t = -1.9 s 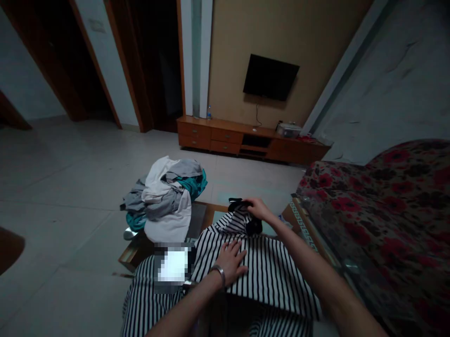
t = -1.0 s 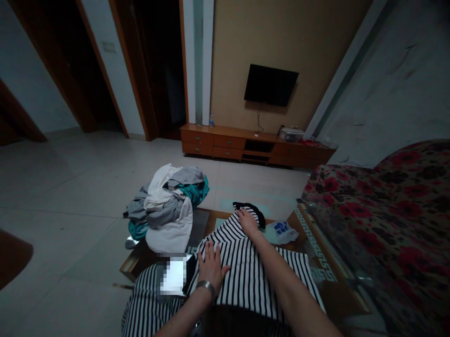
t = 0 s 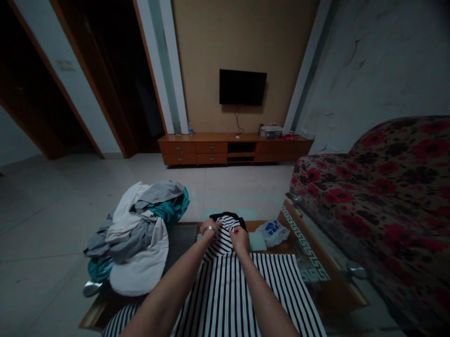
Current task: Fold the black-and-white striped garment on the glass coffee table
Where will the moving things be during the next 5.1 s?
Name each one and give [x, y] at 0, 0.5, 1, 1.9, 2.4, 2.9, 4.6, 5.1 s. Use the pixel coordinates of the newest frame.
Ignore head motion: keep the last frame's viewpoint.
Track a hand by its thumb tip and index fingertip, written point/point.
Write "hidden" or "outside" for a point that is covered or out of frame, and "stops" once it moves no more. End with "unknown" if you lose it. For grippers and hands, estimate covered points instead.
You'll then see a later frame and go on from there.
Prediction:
black-and-white striped shirt: [236, 286] [234, 282] [233, 283] [232, 280] [234, 272] [233, 275] [228, 275] [239, 286]
left hand: [221, 222]/[215, 226] [215, 211]/[213, 209] [222, 225]/[217, 228] [215, 233]/[210, 232] [199, 239]/[199, 239] [200, 236]/[196, 238] [223, 288]/[226, 263] [224, 287]/[226, 266]
right hand: [232, 231]/[232, 234] [237, 233]/[235, 225] [233, 224]/[232, 226] [243, 211]/[246, 210] [241, 214]/[244, 208] [230, 226]/[225, 218] [221, 205]/[224, 202] [231, 238]/[221, 233]

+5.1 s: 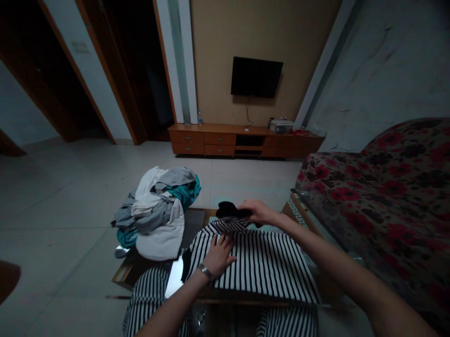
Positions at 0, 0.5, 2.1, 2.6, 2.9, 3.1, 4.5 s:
left hand: [235, 258]/[237, 242] [224, 256]/[225, 250] [215, 251]/[215, 238] [210, 238]/[204, 226] [204, 242]/[206, 231] [196, 244]/[197, 240] [232, 275]/[240, 260]
right hand: [244, 217]/[236, 213] [269, 277]/[253, 260] [247, 228]/[244, 227] [254, 254]/[249, 238] [249, 260]/[246, 252] [270, 283]/[269, 283] [265, 249]/[254, 243]

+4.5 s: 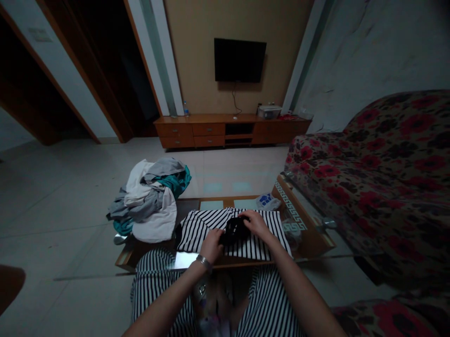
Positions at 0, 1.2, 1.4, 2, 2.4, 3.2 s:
left hand: [220, 245]/[226, 233] [210, 252]/[225, 241] [207, 251]/[221, 237] [204, 242]/[210, 236] [215, 245]/[217, 246] [204, 221]/[205, 213]
right hand: [247, 222]/[238, 217] [263, 228]/[255, 226] [252, 219]/[247, 216] [249, 220]/[248, 219] [253, 224]/[247, 219] [225, 253]/[222, 251]

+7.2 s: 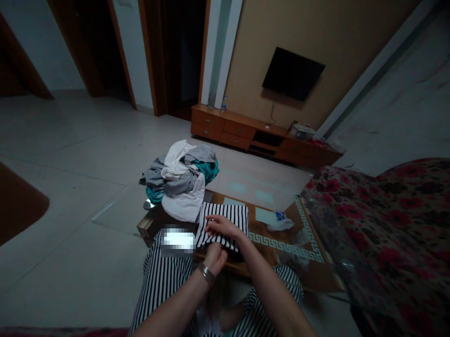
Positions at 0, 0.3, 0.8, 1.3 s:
right hand: [208, 222]/[205, 218] [245, 210]/[240, 205] [234, 218]/[231, 213] [248, 226]/[252, 221]

